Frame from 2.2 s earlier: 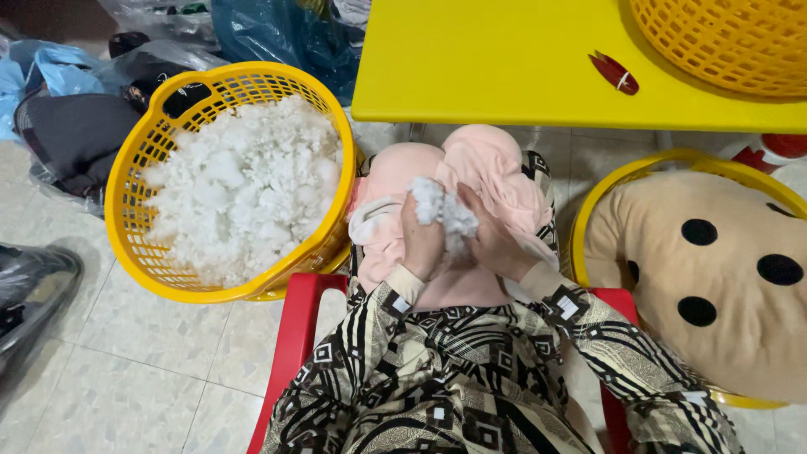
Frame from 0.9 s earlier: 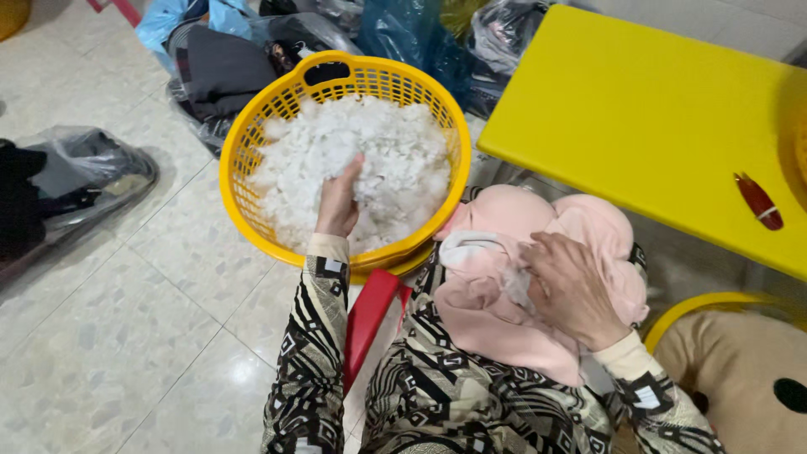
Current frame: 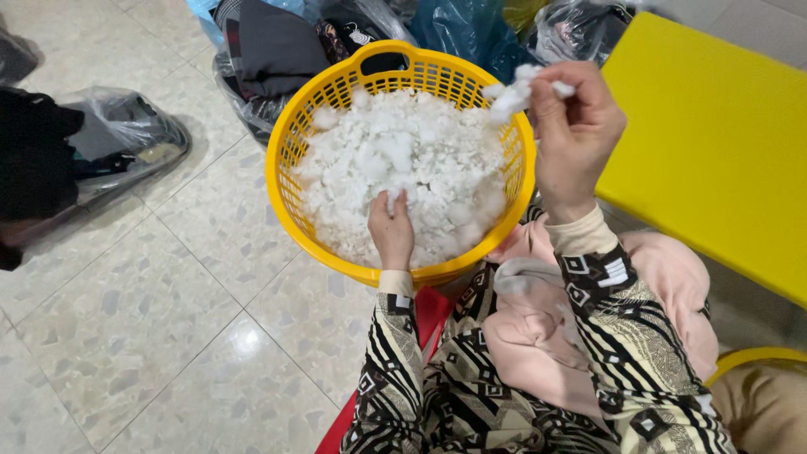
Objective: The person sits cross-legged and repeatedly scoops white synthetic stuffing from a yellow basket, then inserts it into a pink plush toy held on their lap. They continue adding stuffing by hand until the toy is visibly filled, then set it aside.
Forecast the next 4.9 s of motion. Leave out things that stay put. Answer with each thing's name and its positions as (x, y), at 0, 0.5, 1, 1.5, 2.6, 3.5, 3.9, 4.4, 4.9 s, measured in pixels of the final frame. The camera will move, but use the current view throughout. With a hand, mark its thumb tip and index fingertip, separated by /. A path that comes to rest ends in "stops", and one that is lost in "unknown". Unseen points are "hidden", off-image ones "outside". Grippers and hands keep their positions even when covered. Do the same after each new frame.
clump of white stuffing: (393, 198) (424, 192) (420, 199) (476, 184) (562, 101) (448, 192) (455, 203) (486, 204) (465, 196)
left hand: (401, 192)/(394, 193) (404, 188)/(408, 175) (391, 180)/(403, 174) (395, 196)/(359, 164) (395, 185)/(384, 183) (427, 183)/(435, 178) (450, 192)/(444, 187) (324, 163)/(317, 161) (446, 190)/(458, 180)
right hand: (533, 92)/(536, 90) (425, 214)/(432, 166) (457, 206)/(450, 192) (471, 183)/(475, 163) (561, 109)/(564, 97) (450, 201)/(454, 176) (453, 208)/(452, 191) (476, 205)/(477, 195) (465, 212)/(468, 179)

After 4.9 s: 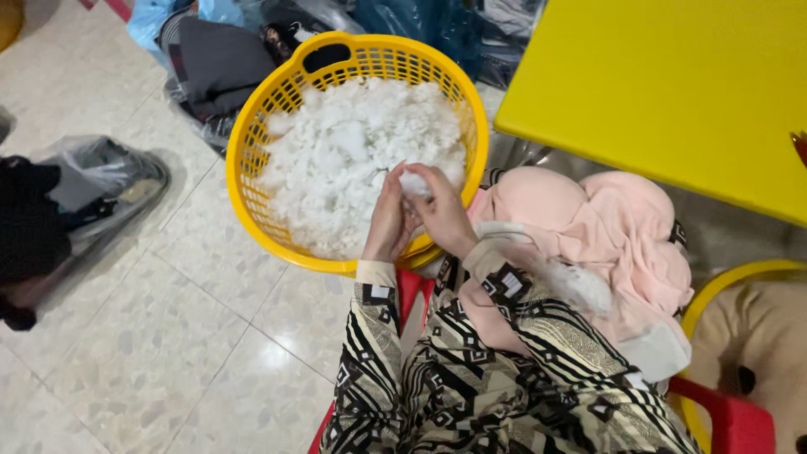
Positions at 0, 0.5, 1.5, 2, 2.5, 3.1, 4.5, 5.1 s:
clump of white stuffing: (414, 184) (406, 200) (395, 194) hidden hidden hidden hidden hidden
clump of white stuffing: hidden hidden hidden hidden hidden hidden (501, 178) (386, 184)
left hand: (394, 183)/(407, 170) (397, 209)/(393, 193) (378, 204)/(374, 193) (372, 177)/(355, 130) (343, 189)/(361, 159) (348, 138)/(336, 115) (484, 169)/(496, 174) (366, 174)/(375, 171)
right hand: (415, 200)/(410, 168) (418, 175)/(415, 171) (408, 176)/(409, 174) (374, 168)/(362, 119) (411, 182)/(388, 148) (434, 102)/(410, 68) (620, 277)/(627, 238) (398, 173)/(388, 156)

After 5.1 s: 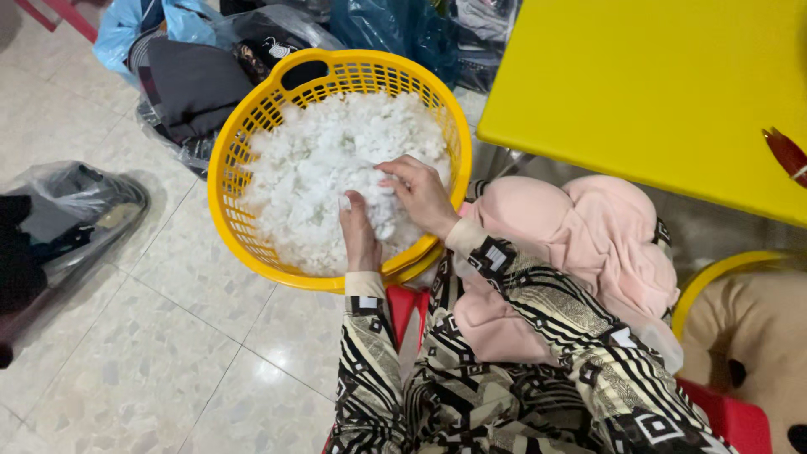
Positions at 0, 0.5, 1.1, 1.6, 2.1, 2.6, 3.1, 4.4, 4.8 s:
clump of white stuffing: (375, 195) (368, 202) (378, 212) (385, 199) (368, 201) (328, 211) (344, 165) (420, 192) (388, 204)
left hand: (354, 185)/(363, 181) (341, 187)/(333, 183) (352, 186)/(351, 184) (380, 186)/(383, 179) (374, 193)/(375, 183) (317, 196)/(312, 192) (312, 192)/(329, 163) (322, 214)/(299, 198) (376, 191)/(369, 180)
right hand: (387, 185)/(377, 167) (386, 162)/(370, 152) (411, 210)/(397, 178) (389, 177)/(382, 164) (366, 164)/(351, 156) (425, 81)/(415, 54) (345, 194)/(348, 141) (403, 171)/(399, 153) (381, 209)/(375, 202)

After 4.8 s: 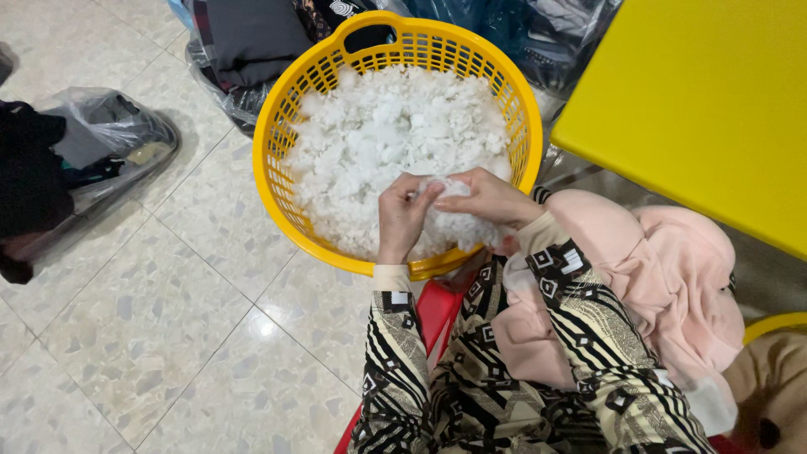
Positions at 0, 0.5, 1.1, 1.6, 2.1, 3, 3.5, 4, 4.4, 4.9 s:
clump of white stuffing: (448, 202) (479, 189) (431, 186) (429, 179) (389, 203) (381, 193) (396, 191) (409, 178) (475, 182) (443, 187)
left hand: (437, 187)/(432, 174) (318, 184)/(311, 181) (435, 173)/(432, 165) (422, 173)/(425, 173) (352, 182)/(359, 182) (372, 174)/(357, 167) (363, 175)/(381, 160) (386, 172)/(385, 159) (298, 200)/(302, 187) (401, 175)/(392, 162)
right hand: (440, 206)/(431, 197) (465, 176)/(464, 167) (444, 162)/(439, 153) (467, 145)/(461, 142) (452, 148)/(476, 98) (479, 161)/(473, 157) (413, 182)/(431, 131) (424, 193)/(427, 185) (465, 182)/(467, 173) (464, 178)/(464, 162)

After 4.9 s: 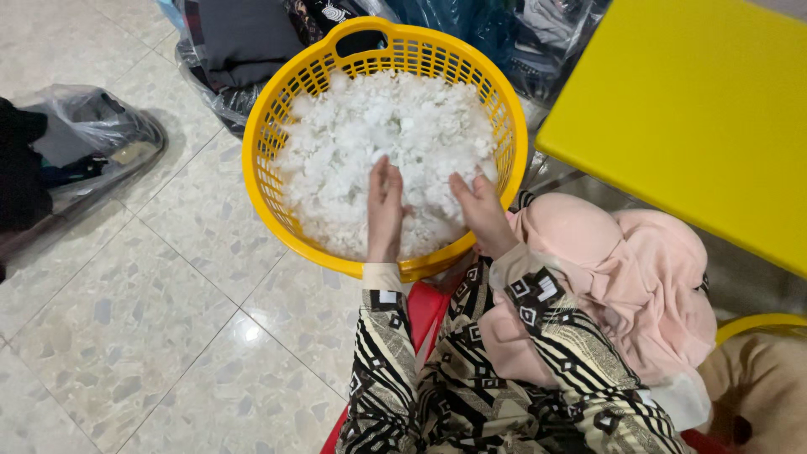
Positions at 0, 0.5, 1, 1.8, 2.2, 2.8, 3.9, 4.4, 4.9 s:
pink plush toy: (599, 284) (599, 284) (599, 284) (599, 284) (599, 284) (619, 290) (637, 278) (626, 286) (626, 286)
clump of white stuffing: (435, 189) (438, 181) (495, 84) (322, 161) hidden hidden hidden hidden hidden
clump of white stuffing: hidden hidden hidden hidden hidden hidden (586, 297) (583, 274) (511, 158)
left hand: (394, 176)/(385, 163) (437, 190)/(427, 173) (396, 177)/(388, 175) (320, 172)/(326, 157) (376, 194)/(351, 164) (590, 308)/(611, 290) (582, 308)/(584, 293) (588, 309)/(587, 248) (376, 203)/(375, 190)
right hand: (455, 180)/(455, 165) (448, 183)/(453, 155) (518, 92)/(517, 85) (472, 183)/(474, 172) (512, 203)/(527, 133) (638, 336)/(646, 291) (730, 322)/(738, 275) (610, 308)/(629, 240) (567, 175)/(559, 167)

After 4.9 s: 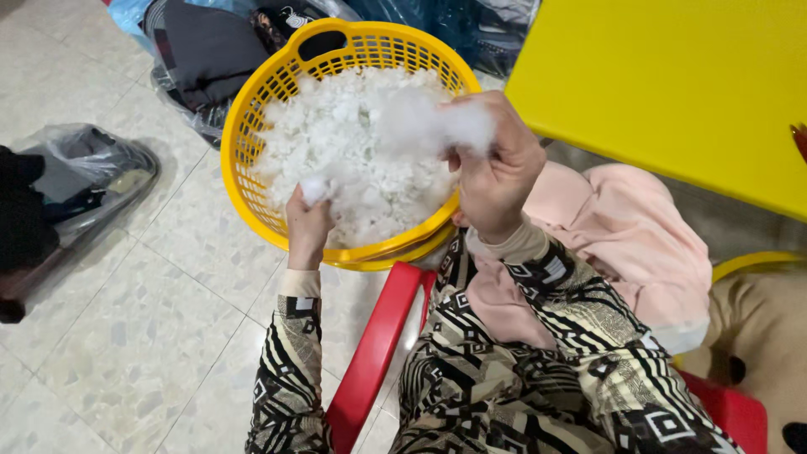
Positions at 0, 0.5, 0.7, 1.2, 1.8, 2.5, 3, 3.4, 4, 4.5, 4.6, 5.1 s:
pink plush toy: (586, 246) (586, 246) (586, 246) (586, 246) (586, 246) (586, 246) (586, 246) (586, 246) (586, 246) (562, 236) (566, 238) (562, 233)
clump of white stuffing: (435, 126) (314, 174) (361, 168) (346, 167) (402, 168) (333, 172) (351, 176) (354, 159) hidden hidden hidden hidden
left hand: (331, 192)/(329, 180) (298, 177)/(317, 169) (348, 177)/(365, 165) (287, 161)/(287, 158) (326, 192)/(305, 167) (305, 182)/(306, 175) (331, 173)/(334, 165) (289, 176)/(288, 170) (332, 192)/(314, 152) (548, 239)/(551, 227) (536, 241)/(556, 205) (540, 224)/(558, 199)
right hand: (461, 128)/(451, 122) (395, 183)/(393, 137) (364, 196)/(370, 137) (409, 174)/(404, 163) (420, 177)/(419, 163) (444, 152)/(440, 144) (373, 191)/(371, 152) (425, 147)/(419, 133) (525, 175)/(503, 141) (627, 206)/(624, 196) (619, 214)/(622, 197) (563, 220)/(563, 211)

